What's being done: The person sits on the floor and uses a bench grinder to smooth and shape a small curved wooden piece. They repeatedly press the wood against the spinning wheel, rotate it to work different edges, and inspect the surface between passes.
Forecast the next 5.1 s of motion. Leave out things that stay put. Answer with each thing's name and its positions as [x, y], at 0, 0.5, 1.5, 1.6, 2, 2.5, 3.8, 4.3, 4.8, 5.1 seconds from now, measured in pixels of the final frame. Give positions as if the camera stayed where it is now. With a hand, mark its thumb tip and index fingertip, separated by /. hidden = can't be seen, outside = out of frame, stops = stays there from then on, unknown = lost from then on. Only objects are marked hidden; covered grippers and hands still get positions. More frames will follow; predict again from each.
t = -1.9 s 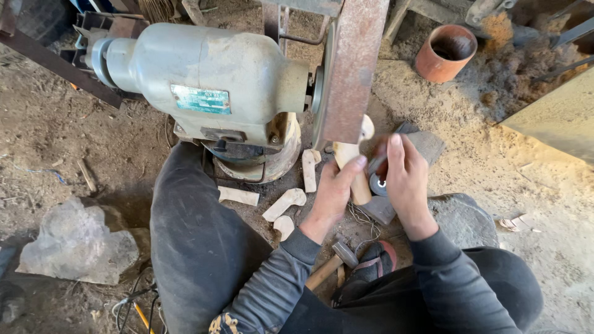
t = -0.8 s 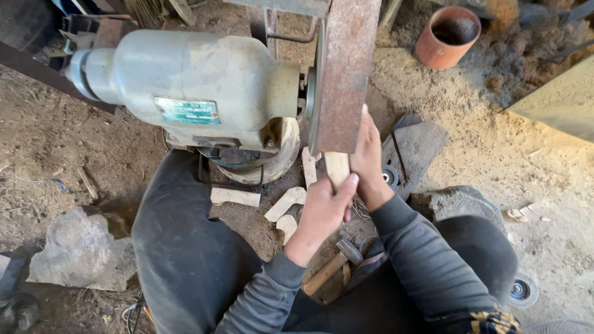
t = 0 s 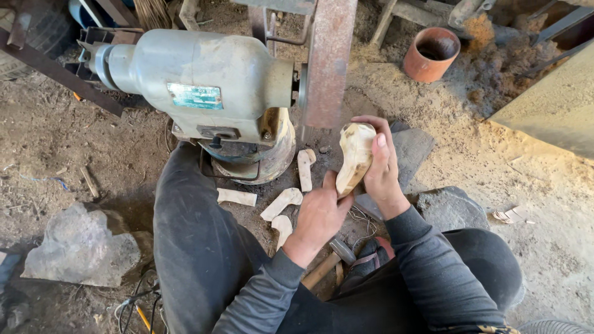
curved pale wooden handle with dark knots: [355, 158] [348, 161] [325, 162] [326, 163] [325, 163] [324, 162] [348, 159] [334, 166] [326, 162] [325, 163]
left hand: [350, 193]/[337, 182] [349, 192]/[332, 174] [344, 185]/[335, 170] [343, 183]/[334, 170] [342, 182]/[337, 169] [342, 184]/[339, 173] [348, 189]/[333, 173] [350, 194]/[342, 175] [343, 183]/[340, 178] [343, 186]/[336, 188]
right hand: [380, 134]/[357, 121] [373, 144]/[356, 123] [334, 138]/[330, 118] [334, 138]/[329, 116] [330, 135]/[325, 123] [329, 129]/[325, 124] [366, 132]/[357, 123] [343, 138]/[341, 119] [333, 132]/[330, 131] [329, 131]/[333, 126]

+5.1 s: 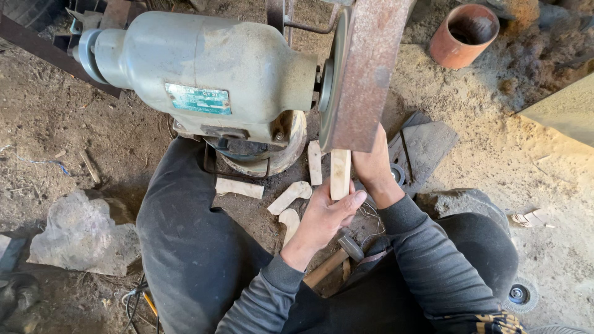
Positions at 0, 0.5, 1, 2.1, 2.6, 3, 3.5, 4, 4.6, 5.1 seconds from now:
curved pale wooden handle with dark knots: [341, 167] [338, 163] [339, 161] [419, 175] [403, 181] [416, 174] [368, 150] [340, 160] [328, 163] [327, 162]
left hand: [361, 196]/[352, 197] [358, 189]/[346, 190] [357, 167]/[349, 171] [372, 177]/[376, 170] [390, 185]/[399, 161] [384, 188]/[391, 165] [352, 166]/[348, 154] [349, 162]/[341, 147] [345, 159]/[340, 148] [342, 160]/[333, 146]
right hand: [346, 130]/[349, 123] [342, 127]/[349, 109] [361, 105]/[351, 98] [497, 171]/[459, 138] [459, 223]/[421, 192] [426, 179]/[434, 158] [376, 151]/[405, 122] [365, 151]/[392, 120] [363, 151]/[386, 123] [362, 148]/[389, 120]

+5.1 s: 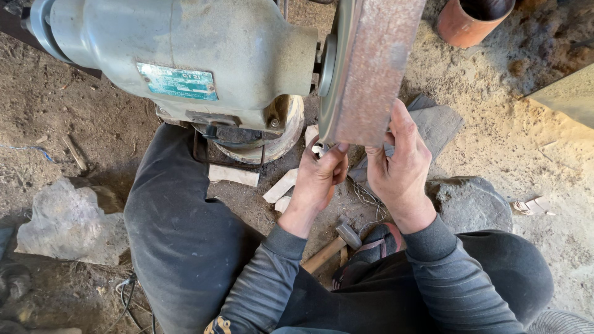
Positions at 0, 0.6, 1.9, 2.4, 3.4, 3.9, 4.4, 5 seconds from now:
curved pale wooden handle with dark knots: [327, 148] [319, 148] [330, 148] [328, 147] [341, 147] [342, 144] [357, 174] [372, 148]
left hand: [343, 145]/[333, 129] [338, 147]/[333, 151] [350, 147]/[346, 147] [346, 145]/[339, 156] [339, 149]/[332, 158] [336, 148]/[335, 155] [345, 200]/[340, 202] [372, 181]/[365, 176]
right hand: [366, 132]/[398, 100] [360, 133]/[392, 97] [379, 126]/[394, 90] [377, 124]/[391, 88] [376, 126]/[390, 84] [367, 126]/[388, 84] [374, 151]/[391, 118] [385, 110]/[377, 90]

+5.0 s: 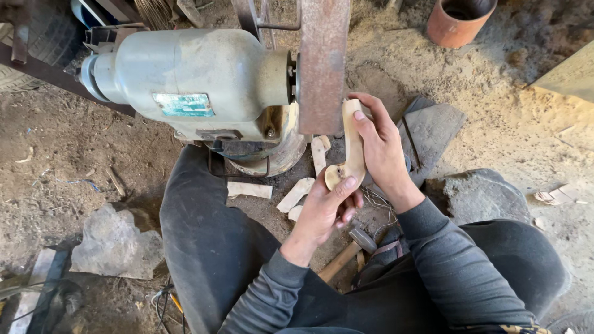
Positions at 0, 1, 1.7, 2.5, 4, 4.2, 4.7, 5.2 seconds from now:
curved pale wooden handle with dark knots: [353, 148] [319, 163] [317, 160] [318, 157] [344, 152] [335, 158] [328, 162] [323, 162]
left hand: [353, 177]/[352, 175] [337, 155]/[342, 160] [330, 155]/[338, 162] [322, 156]/[329, 167] [357, 172]/[340, 158] [353, 165]/[347, 158] [352, 160]/[348, 165] [342, 154]/[343, 157]
right hand: [358, 113]/[351, 97] [342, 102]/[341, 101] [332, 116]/[337, 105] [326, 124]/[331, 117] [356, 116]/[354, 99] [357, 103]/[353, 93] [359, 100]/[355, 86] [362, 99]/[355, 93]

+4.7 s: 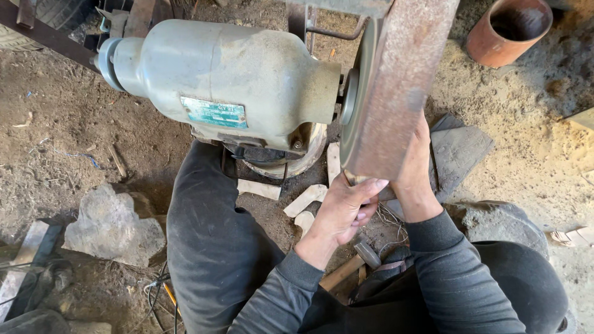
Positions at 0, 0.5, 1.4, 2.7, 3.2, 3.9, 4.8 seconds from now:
curved pale wooden handle with dark knots: [354, 178] [348, 177] [346, 178] [370, 268] [415, 223] [366, 176] [344, 176]
left hand: [383, 182]/[375, 184] [374, 174]/[371, 174] [361, 188]/[363, 184] [357, 309]/[330, 266] [397, 267]/[366, 217] [381, 198]/[373, 175] [365, 183]/[360, 182]
right hand: [398, 116]/[393, 97] [399, 113]/[391, 104] [357, 143]/[369, 141] [408, 262]/[405, 228] [452, 215]/[460, 178] [396, 131]/[389, 110] [363, 135]/[370, 126]

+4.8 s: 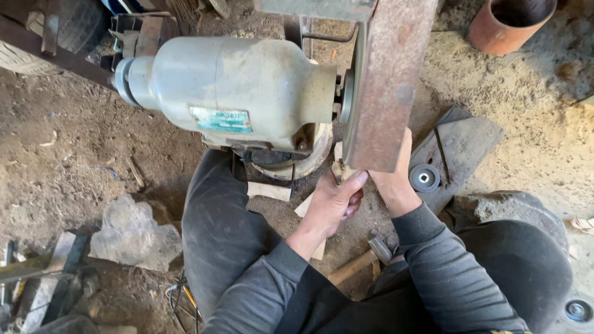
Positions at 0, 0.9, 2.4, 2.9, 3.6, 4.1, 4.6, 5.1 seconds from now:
curved pale wooden handle with dark knots: [344, 172] [371, 243] [365, 223] [371, 213] [388, 201] [375, 166] [366, 170] [371, 174]
left hand: [364, 176]/[360, 177] [351, 274]/[338, 247] [349, 242]/[343, 205] [338, 234]/[366, 242] [373, 237]/[391, 241] [396, 194]/[399, 208] [383, 186]/[386, 200] [396, 197]/[393, 213]
right hand: [360, 131]/[366, 122] [398, 244]/[394, 208] [371, 232]/[367, 203] [409, 209]/[393, 175] [427, 169]/[405, 162] [395, 104]/[372, 121] [374, 118]/[367, 117] [378, 125]/[372, 125]

